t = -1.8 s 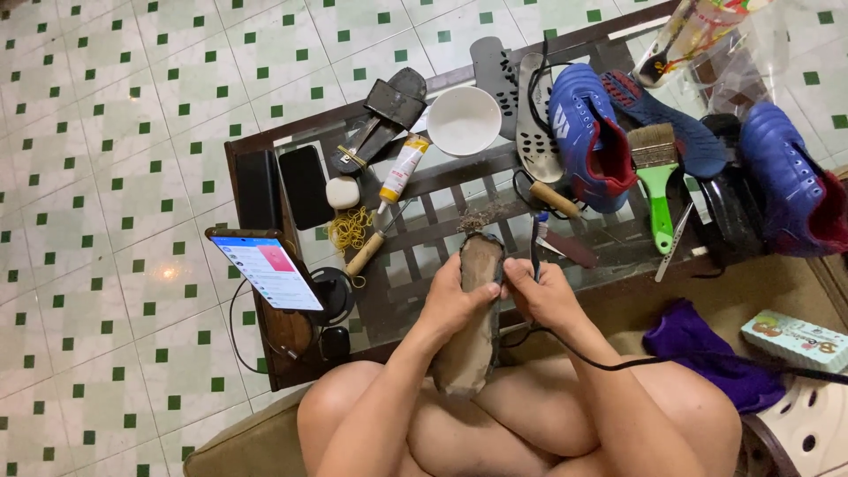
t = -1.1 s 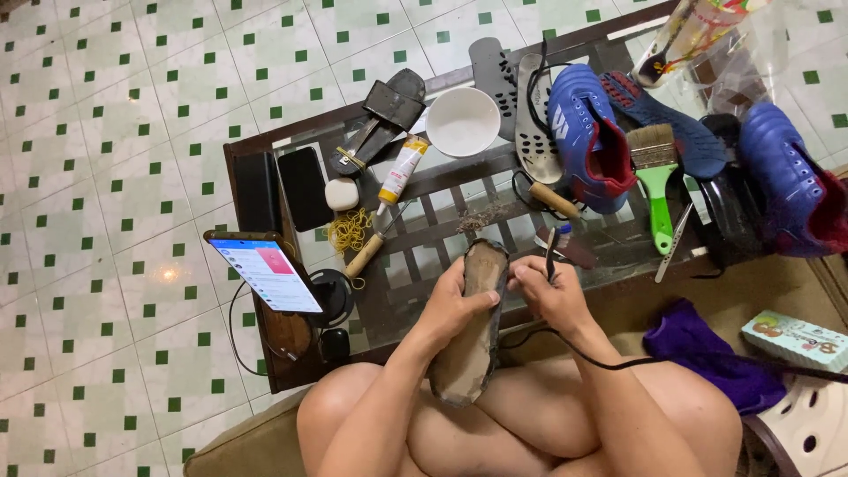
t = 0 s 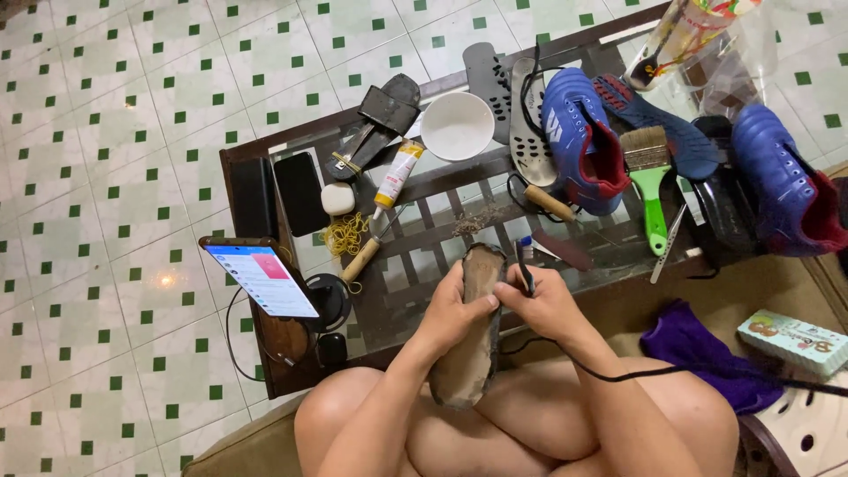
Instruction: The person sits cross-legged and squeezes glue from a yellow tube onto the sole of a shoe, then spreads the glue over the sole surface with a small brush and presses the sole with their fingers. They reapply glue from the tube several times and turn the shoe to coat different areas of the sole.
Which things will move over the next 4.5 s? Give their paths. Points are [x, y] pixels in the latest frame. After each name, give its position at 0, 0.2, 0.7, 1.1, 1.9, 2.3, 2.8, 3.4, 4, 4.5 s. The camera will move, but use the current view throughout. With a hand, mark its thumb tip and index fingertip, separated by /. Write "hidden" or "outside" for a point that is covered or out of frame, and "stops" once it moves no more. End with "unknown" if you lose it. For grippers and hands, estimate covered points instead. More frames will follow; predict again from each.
worn brown shoe sole: [472, 326] [472, 326] [475, 321] [473, 309] [478, 305] [467, 300] [470, 303] [475, 316] [468, 303] [481, 320]
blue toothbrush: [525, 274] [524, 273] [530, 266] [530, 268] [524, 259] [509, 272] [521, 272] [537, 255] [506, 274] [532, 250]
left hand: [495, 299]/[487, 263] [499, 300]/[482, 259] [502, 315]/[492, 265] [495, 316]/[485, 270] [494, 315]/[491, 268] [468, 296]/[477, 265] [473, 305]/[480, 285] [477, 316]/[487, 299] [471, 301]/[481, 284] [509, 325]/[499, 298]
right hand: [497, 289]/[512, 303] [494, 273]/[512, 303] [500, 264]/[511, 294] [500, 291]/[493, 283] [495, 271]/[502, 292] [493, 303]/[489, 298] [499, 291]/[502, 297] [511, 264]/[512, 284] [486, 311]/[484, 278] [501, 273]/[508, 270]

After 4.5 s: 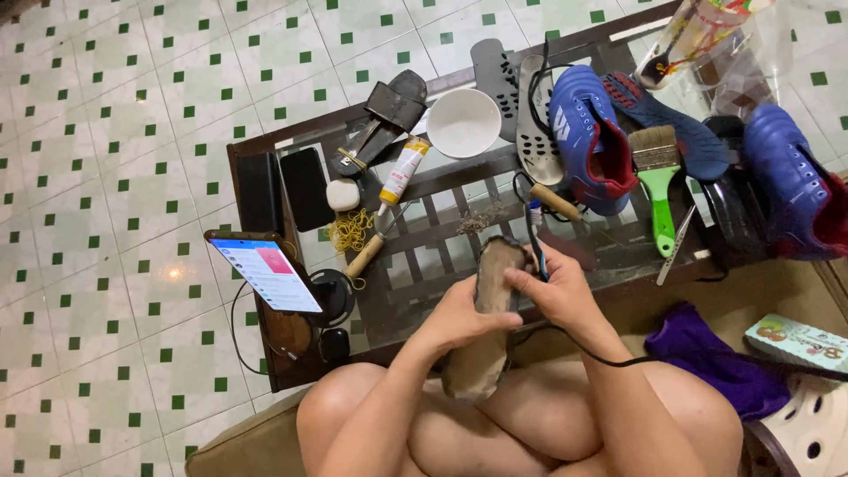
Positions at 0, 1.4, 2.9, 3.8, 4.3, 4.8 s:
worn brown shoe sole: [486, 318] [488, 301] [488, 286] [463, 312] [463, 332] [466, 337]
blue toothbrush: [538, 249] [531, 256] [535, 241] [718, 436] [514, 254] [514, 262]
left hand: [514, 323]/[505, 297] [461, 280]/[426, 243] [435, 300]/[387, 281] [479, 266]/[464, 269] [493, 297]/[482, 298] [509, 305]/[495, 309]
right hand: [507, 272]/[513, 269] [511, 268]/[524, 286] [522, 260]/[520, 264] [711, 431]/[674, 435] [501, 273]/[490, 263] [488, 274]/[493, 290]

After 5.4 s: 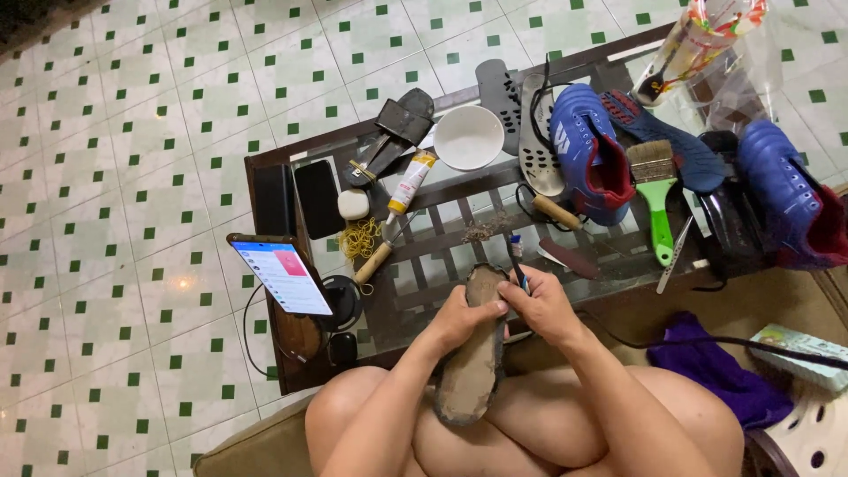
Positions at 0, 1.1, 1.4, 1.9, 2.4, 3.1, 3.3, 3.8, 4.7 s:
blue toothbrush: [521, 276] [515, 275] [514, 277] [517, 275] [535, 264] [511, 275] [519, 267] [525, 261] [527, 267]
left hand: [517, 311]/[504, 315] [501, 305]/[484, 313] [495, 306]/[493, 310] [498, 296]/[484, 311] [502, 296]/[490, 294] [502, 302]/[493, 298] [500, 301]/[480, 304] [494, 305]/[498, 303] [508, 300]/[494, 293]
right hand: [497, 286]/[502, 298] [491, 283]/[499, 297] [489, 289]/[496, 297] [497, 280]/[499, 294] [512, 268]/[505, 270] [490, 287]/[498, 298] [502, 269]/[503, 292] [509, 267]/[505, 282] [509, 278]/[508, 286]

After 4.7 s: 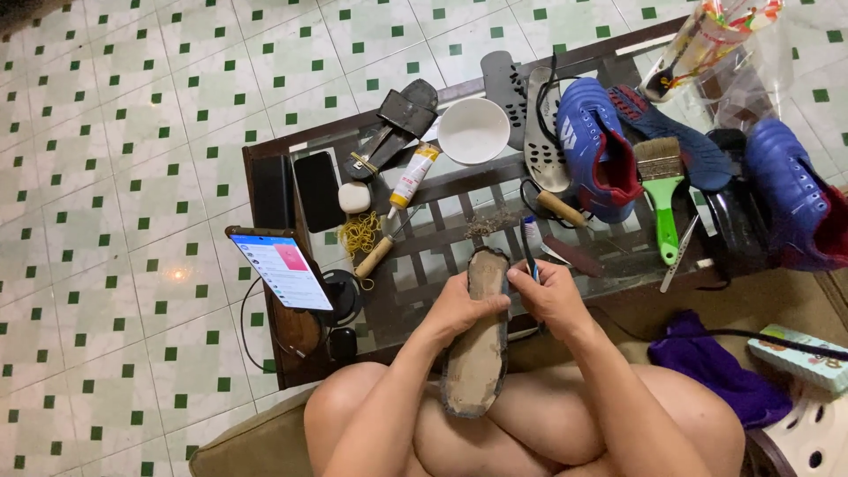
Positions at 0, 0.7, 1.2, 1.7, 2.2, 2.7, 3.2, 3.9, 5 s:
worn brown shoe sole: [478, 334] [477, 331] [478, 328] [434, 304] [427, 307] stops
blue toothbrush: [533, 262] [523, 269] [519, 268] [519, 265] [543, 242] [534, 238] [531, 240] stops
yellow and white glue tube: [413, 175] [413, 175] [413, 175] [413, 175] [413, 175] [415, 175] [419, 254] [464, 338] [472, 312]
small white glue cap: [392, 213] [392, 213] [392, 213] [392, 213] [392, 213] [400, 229] [409, 247] [496, 311] [523, 255]
left hand: [512, 296]/[498, 289] [505, 302]/[499, 295] [500, 301]/[498, 284] [437, 275]/[409, 255] [414, 270]/[395, 245] [413, 206]/[395, 193] [440, 258]/[410, 240] [482, 324]/[491, 311] [467, 289]/[458, 275]
right hand: [514, 273]/[513, 281] [506, 284]/[510, 290] [503, 282]/[512, 288] [507, 279]/[500, 273] [542, 283]/[551, 230] [537, 286]/[525, 247] [515, 276]/[500, 262] [494, 304]/[509, 320] [482, 298]/[456, 291]

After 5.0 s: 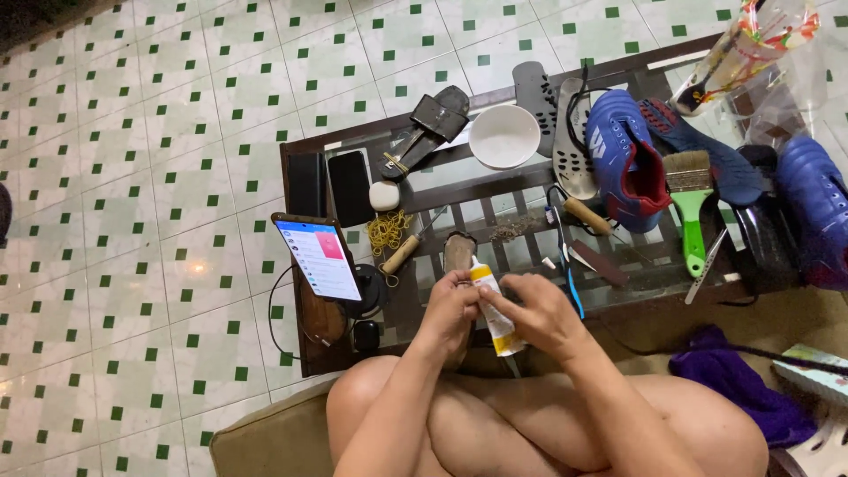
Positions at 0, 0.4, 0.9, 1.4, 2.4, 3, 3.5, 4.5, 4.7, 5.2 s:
worn brown shoe sole: [456, 302] [452, 300] [480, 324] [493, 339] [494, 341] [494, 344] [493, 344] [497, 350] stops
yellow and white glue tube: [494, 310] [534, 276] [576, 264] [570, 277] [566, 282] stops
left hand: [489, 289]/[479, 275] [474, 267]/[437, 248] [497, 284]/[497, 277] [497, 306]/[506, 303] [498, 305]/[503, 295] [497, 304]/[504, 293] [498, 307]/[503, 291] [499, 314]/[511, 299] [498, 316]/[510, 298] [503, 315]/[512, 315]
right hand: [506, 297]/[481, 289] [517, 280]/[527, 263] [548, 266]/[562, 247] [532, 268]/[528, 280] [527, 283]/[544, 274] [523, 284]/[541, 280] [521, 280]/[539, 278] [522, 279]/[541, 279] [522, 285]/[540, 286] [524, 281]/[541, 278]

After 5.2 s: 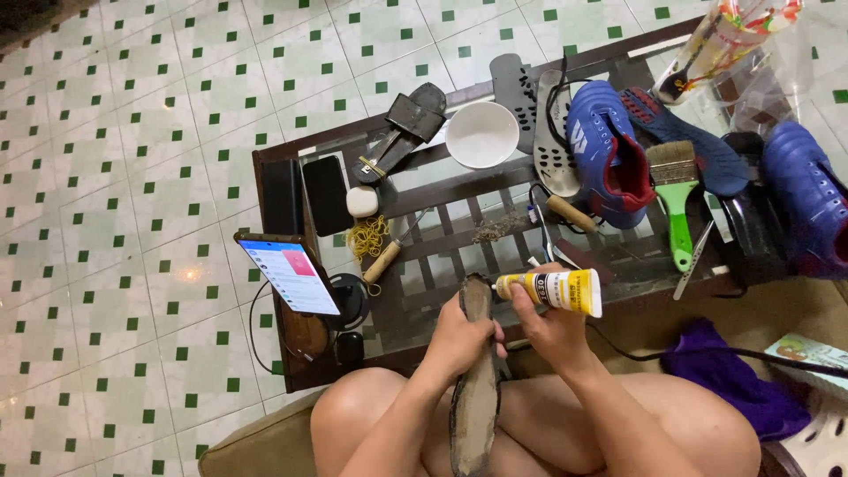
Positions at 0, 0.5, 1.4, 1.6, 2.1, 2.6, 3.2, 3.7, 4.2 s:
left hand: [489, 328]/[498, 327] [489, 328]/[499, 325] [495, 332]/[501, 333] [500, 334]/[502, 339] [495, 330]/[502, 336] [486, 324]/[498, 320] [489, 325]/[497, 317] [488, 326]/[500, 312] [488, 328]/[499, 305]
right hand: [511, 290]/[528, 286] [510, 295]/[527, 291] [512, 293]/[531, 287] [518, 292]/[539, 284] [509, 290]/[530, 283] [503, 297]/[520, 293] [506, 301]/[526, 294] [502, 308]/[519, 300] [507, 294]/[525, 292]

